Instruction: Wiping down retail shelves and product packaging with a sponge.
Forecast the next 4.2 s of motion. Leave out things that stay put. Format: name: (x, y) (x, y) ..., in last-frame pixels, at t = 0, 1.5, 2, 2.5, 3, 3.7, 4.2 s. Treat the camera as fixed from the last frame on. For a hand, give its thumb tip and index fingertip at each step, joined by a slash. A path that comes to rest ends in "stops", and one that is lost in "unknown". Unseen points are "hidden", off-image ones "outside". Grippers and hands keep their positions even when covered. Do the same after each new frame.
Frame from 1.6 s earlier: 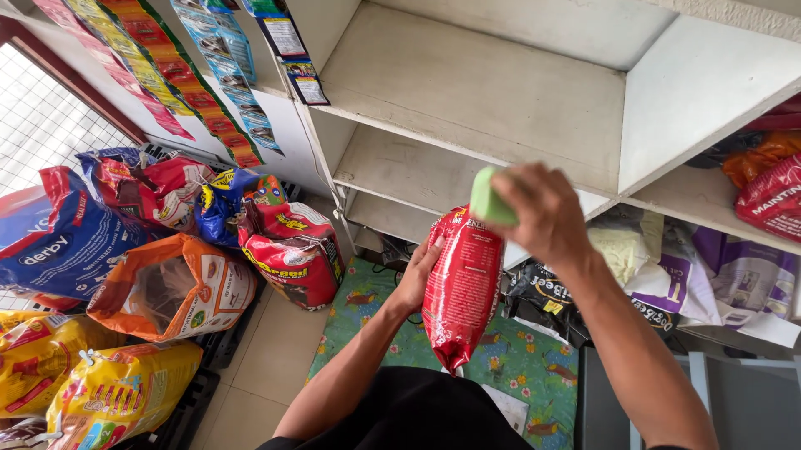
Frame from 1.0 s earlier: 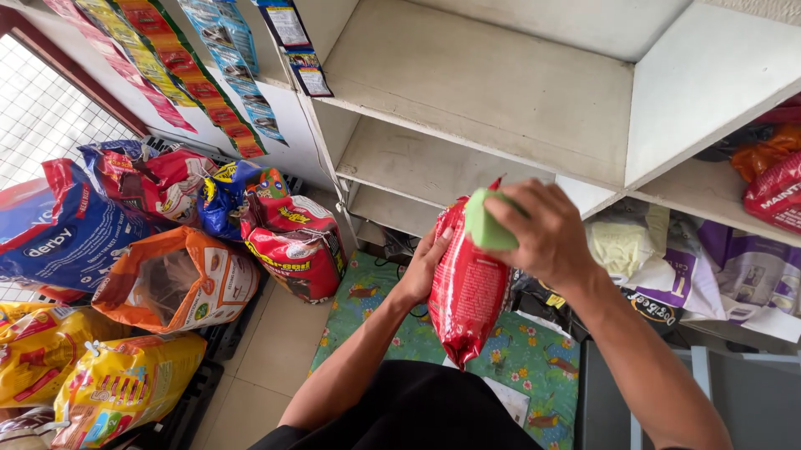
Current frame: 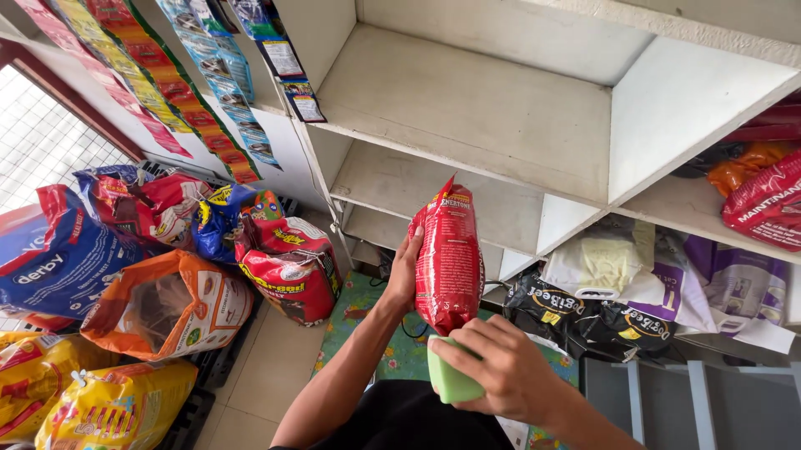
red feed bag: (448, 262) (463, 293) (466, 266) (466, 293) (464, 270) (455, 279) (452, 259)
green sponge: (453, 369) (506, 184) (449, 336) (511, 186) (450, 319) (475, 244) (455, 378)
left hand: (419, 232)/(434, 232) (443, 244)/(457, 247) (441, 236)/(454, 242) (445, 249)/(456, 256) (439, 238)/(452, 247) (437, 236)/(448, 239) (424, 227)/(439, 230)
right hand: (440, 394)/(435, 333) (488, 195)/(509, 154) (438, 348)/(435, 313) (489, 209)/(506, 165) (445, 321)/(440, 290) (456, 267)/(464, 219) (445, 402)/(440, 346)

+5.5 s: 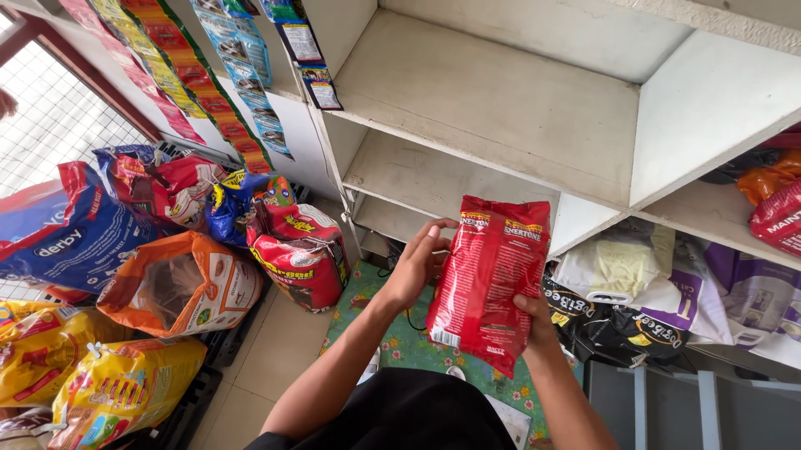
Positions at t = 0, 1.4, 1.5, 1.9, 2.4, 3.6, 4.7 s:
red feed bag: (491, 283) (480, 286) (475, 282) (470, 268) (474, 265) (473, 291) (455, 276)
green sponge: hidden (538, 302) (539, 287) (553, 251) (450, 339) (476, 194) (522, 180)
left hand: (435, 229)/(457, 222) (439, 253)/(457, 267) (437, 250)/(455, 265) (426, 231)/(448, 256) (434, 247)/(453, 251) (448, 259)/(464, 241) (432, 240)/(450, 249)
right hand: (514, 300)/(517, 271) (505, 302)/(517, 276) (520, 287)/(534, 263) (530, 277)/(571, 232) (431, 353)/(413, 327) (461, 211)/(464, 180) (508, 205)/(520, 159)

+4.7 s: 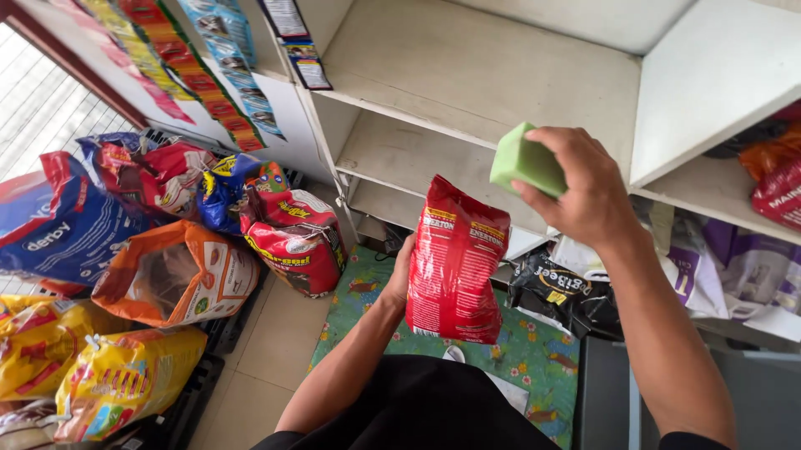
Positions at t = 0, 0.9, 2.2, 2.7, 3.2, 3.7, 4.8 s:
red feed bag: (457, 262) (479, 269) (485, 264) (470, 242) (454, 247) (452, 232) (479, 243)
green sponge: (527, 161) (520, 216) (506, 173) (477, 305) (485, 238) (517, 232) (554, 263)
left hand: (432, 226)/(451, 234) (455, 213)/(473, 221) (460, 220)/(467, 214) (437, 219)/(453, 228) (434, 215)/(448, 228) (414, 206)/(441, 206) (430, 216)/(456, 232)
right hand: (512, 188)/(524, 138) (512, 237)/(515, 195) (495, 193)/(497, 158) (478, 338)/(473, 291) (479, 256)/(484, 222) (524, 212)/(507, 199) (542, 252)/(562, 220)

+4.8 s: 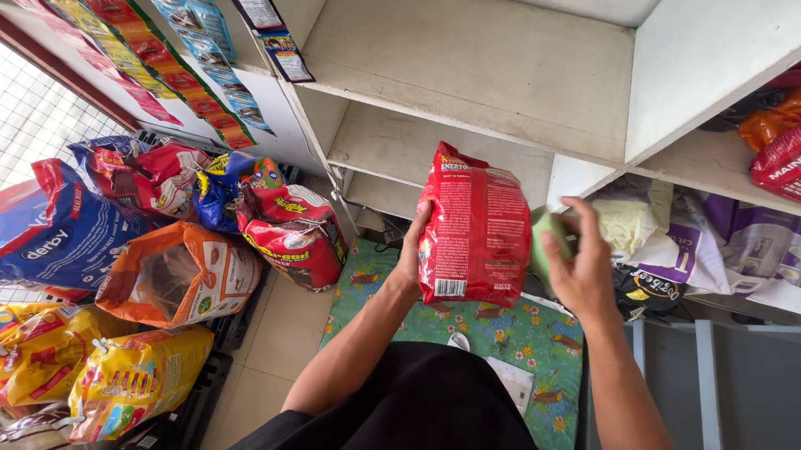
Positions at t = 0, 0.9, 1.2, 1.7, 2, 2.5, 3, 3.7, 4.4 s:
red feed bag: (473, 230) (488, 258) (457, 231) (464, 226) (458, 233) (462, 242) (461, 241) (460, 249) (478, 251)
green sponge: (548, 246) (492, 169) (498, 228) (490, 263) (514, 213) (493, 203) (451, 254) (488, 237) (546, 157)
left hand: (422, 206)/(450, 220) (457, 225)/(470, 228) (418, 194)/(465, 204) (419, 196)/(464, 203) (418, 195)/(459, 206) (422, 199)/(465, 217) (432, 210)/(466, 222) (448, 216)/(462, 223) (452, 224)/(470, 231)
right hand: (536, 236)/(554, 202) (478, 178)/(478, 144) (482, 267)/(499, 196) (467, 292)/(475, 231) (495, 219)/(499, 178) (471, 228)/(486, 177) (442, 266)/(434, 227) (466, 259)/(476, 208) (548, 164)/(570, 119)

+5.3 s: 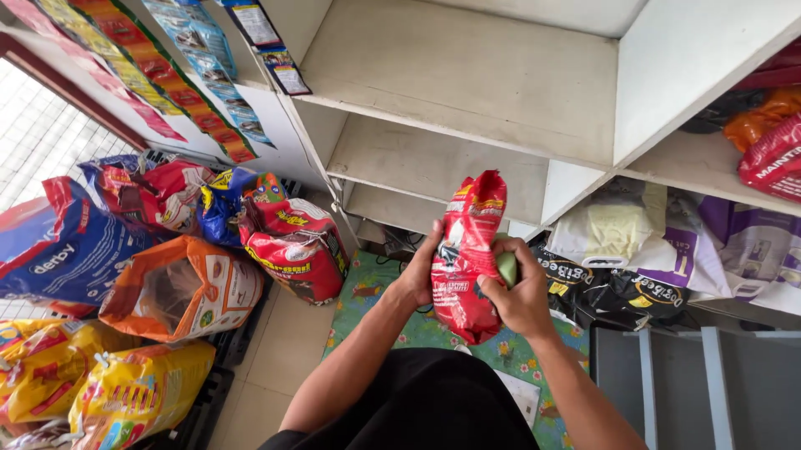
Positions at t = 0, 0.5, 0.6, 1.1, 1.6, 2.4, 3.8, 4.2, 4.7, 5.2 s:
red feed bag: (468, 257) (459, 243) (463, 238) (465, 279) (458, 238) (472, 270) (460, 258) (451, 232) (471, 261) (460, 232)
green sponge: (506, 264) (478, 292) (455, 320) (466, 233) (460, 270) (495, 173) (479, 180) (424, 304) (501, 148) (462, 248)
left hand: (434, 218)/(469, 241) (426, 218)/(443, 241) (429, 217)/(448, 238) (436, 223)/(456, 242) (424, 211)/(446, 231) (437, 220)/(464, 243) (431, 212)/(455, 234) (444, 202)/(467, 224) (438, 213)/(462, 235) (427, 191)/(457, 216)
right hand: (475, 277)/(485, 257) (460, 315)/(488, 282) (438, 335)/(433, 318) (452, 237)/(445, 208) (446, 288)/(449, 253) (477, 186)/(486, 153) (459, 201)/(464, 166) (416, 316)/(409, 289) (480, 162)/(489, 128) (444, 267)/(440, 231)

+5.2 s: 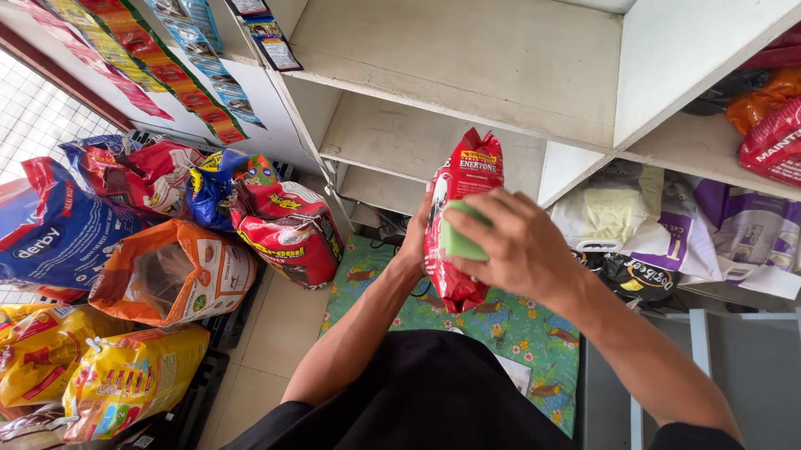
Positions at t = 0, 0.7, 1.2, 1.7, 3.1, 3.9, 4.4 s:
red feed bag: (463, 215) (466, 223) (469, 237) (429, 219) (485, 253) (472, 252) (466, 253)
green sponge: (466, 231) (448, 267) (516, 121) (503, 258) (554, 222) (479, 243) (514, 222)
left hand: (430, 173)/(460, 199) (429, 186)/(459, 206) (431, 198)/(454, 219) (423, 185)/(464, 199) (480, 267)/(472, 236) (493, 263)/(472, 234) (484, 260)/(459, 236)
right hand: (447, 250)/(443, 213) (434, 285)/(432, 252) (500, 132)/(514, 97) (477, 278)/(506, 221) (536, 258)/(530, 207) (460, 252)/(471, 220) (497, 225)/(505, 200)

